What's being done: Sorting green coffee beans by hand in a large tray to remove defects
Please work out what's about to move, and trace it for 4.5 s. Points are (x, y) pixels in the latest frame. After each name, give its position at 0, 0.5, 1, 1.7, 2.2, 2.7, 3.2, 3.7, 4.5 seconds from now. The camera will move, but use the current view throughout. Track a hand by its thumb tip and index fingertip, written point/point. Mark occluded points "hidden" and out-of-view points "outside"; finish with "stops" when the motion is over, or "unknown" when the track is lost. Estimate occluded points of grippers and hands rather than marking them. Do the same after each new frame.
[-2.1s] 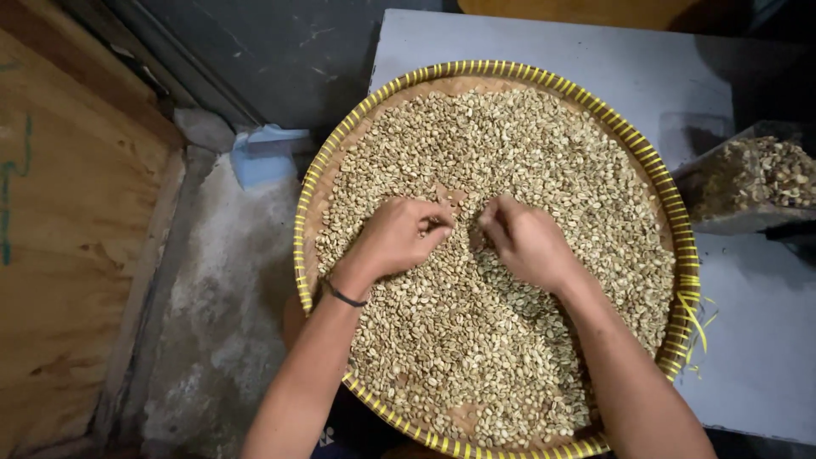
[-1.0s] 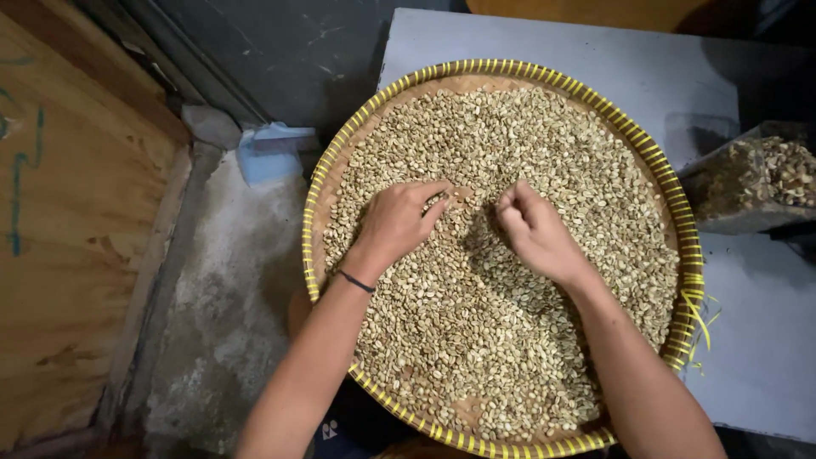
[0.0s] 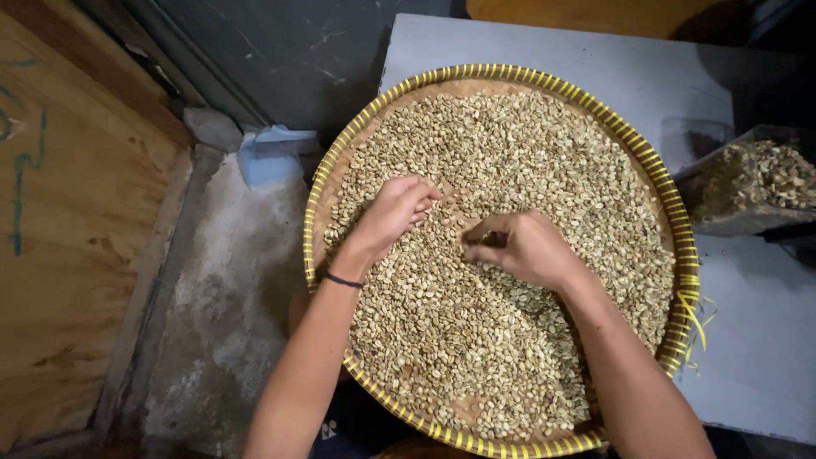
left hand: (430, 189)/(437, 201) (436, 228)/(448, 219) (415, 180)/(417, 189) (436, 212)/(442, 211) (408, 169)/(417, 182) (430, 197)/(438, 183) (428, 188)/(434, 188) (439, 211)/(451, 199) (406, 170)/(415, 184)
right hand: (464, 255)/(464, 249) (521, 213)/(502, 214) (477, 223)/(470, 214) (504, 208)/(499, 203) (446, 222)/(444, 216) (473, 217)/(471, 217) (480, 209)/(472, 200) (471, 227)/(473, 223) (459, 220)/(456, 218)

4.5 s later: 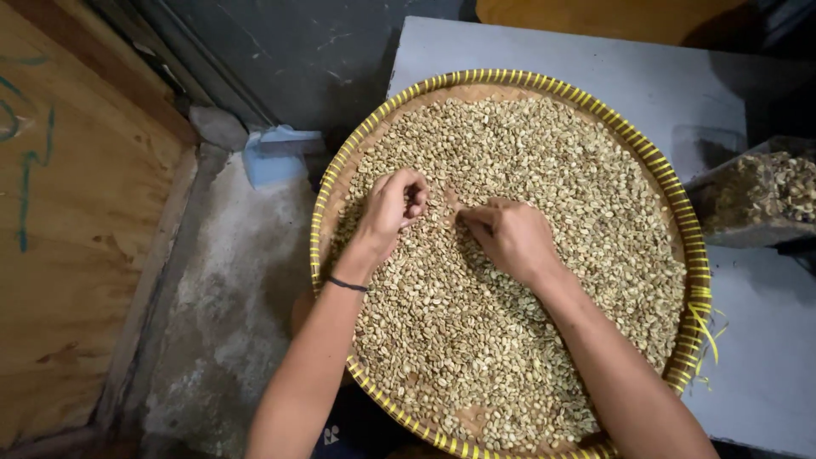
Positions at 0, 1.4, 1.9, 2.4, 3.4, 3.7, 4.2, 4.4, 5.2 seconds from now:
left hand: (416, 176)/(425, 191) (417, 257)/(430, 248) (423, 236)/(422, 236) (401, 231)/(408, 239) (424, 254)/(431, 243) (430, 248)/(434, 250) (413, 218)/(417, 233) (436, 252)/(443, 247) (438, 233)/(434, 234)
right hand: (468, 228)/(464, 225) (505, 225)/(490, 227) (448, 271)/(442, 268) (476, 238)/(461, 234) (467, 248)/(468, 245) (491, 219)/(469, 224) (452, 241)/(447, 235) (477, 208)/(476, 220) (474, 250)/(477, 246)

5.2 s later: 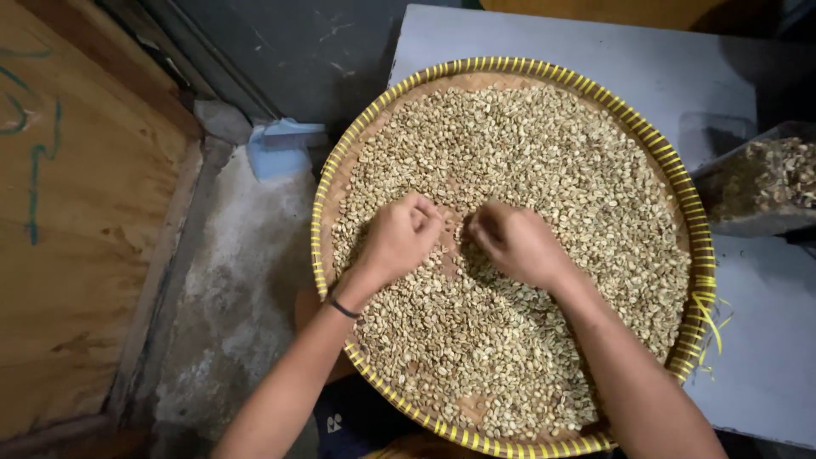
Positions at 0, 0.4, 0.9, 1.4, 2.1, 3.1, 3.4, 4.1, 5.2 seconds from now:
left hand: (437, 225)/(433, 226) (425, 205)/(429, 215) (441, 231)/(441, 231) (431, 212)/(439, 225) (464, 261)/(463, 260) (485, 235)/(492, 228) (485, 229)/(484, 229) (474, 255)/(480, 254) (472, 246)/(478, 243)
right hand: (474, 242)/(477, 238) (503, 207)/(505, 200) (469, 226)/(459, 212) (467, 235)/(468, 232) (501, 245)/(486, 242) (540, 195)/(531, 195) (518, 236)/(508, 241) (520, 202)/(512, 215) (504, 255)/(506, 253)

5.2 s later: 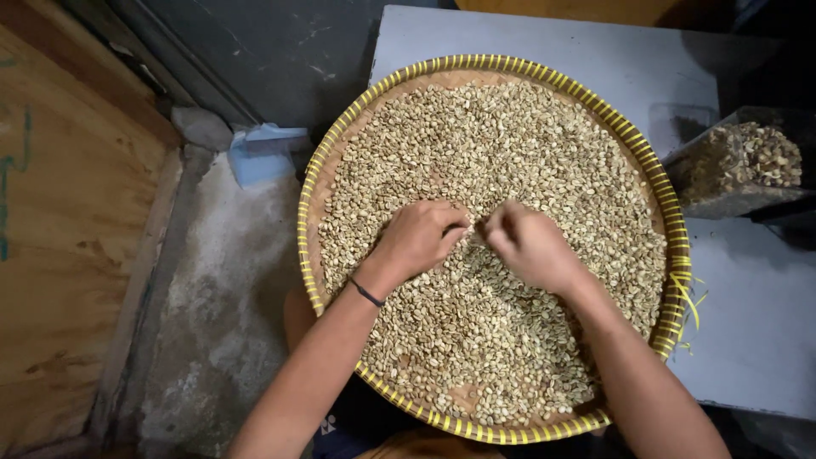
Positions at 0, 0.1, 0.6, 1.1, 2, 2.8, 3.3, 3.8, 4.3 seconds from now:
left hand: (459, 236)/(464, 233) (461, 236)/(464, 233) (460, 222)/(456, 219) (465, 232)/(468, 230) (440, 182)/(445, 193) (453, 237)/(453, 244) (429, 213)/(439, 223) (456, 275)/(458, 272) (453, 243)/(455, 242)
right hand: (489, 244)/(492, 242) (514, 224)/(508, 226) (512, 231)/(499, 228) (502, 237)/(498, 231) (471, 255)/(467, 250) (474, 275)/(470, 272) (454, 282)/(451, 275) (523, 217)/(519, 221) (483, 274)/(473, 276)

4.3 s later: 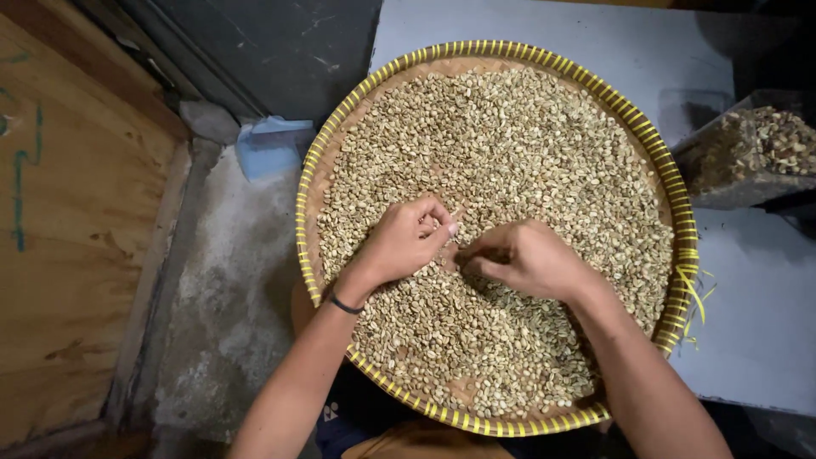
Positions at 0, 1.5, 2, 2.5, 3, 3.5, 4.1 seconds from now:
green coffee beans: (495, 241) (495, 241) (403, 293) (356, 337) (435, 275) (469, 238) (488, 241)
handful of defective coffee beans: hidden (504, 230) (493, 263) (535, 190) hidden hidden hidden
left hand: (450, 233)/(452, 232) (507, 202)/(518, 204) (449, 286)/(437, 229) (411, 364)/(393, 308) (468, 312)/(490, 274) (445, 269)/(450, 217) (443, 259)/(441, 208)
right hand: (481, 265)/(471, 267) (496, 185)/(467, 196) (471, 208)/(493, 242) (559, 133)/(531, 157) (554, 179)/(535, 178) (482, 281)/(486, 232) (466, 255)/(472, 196)

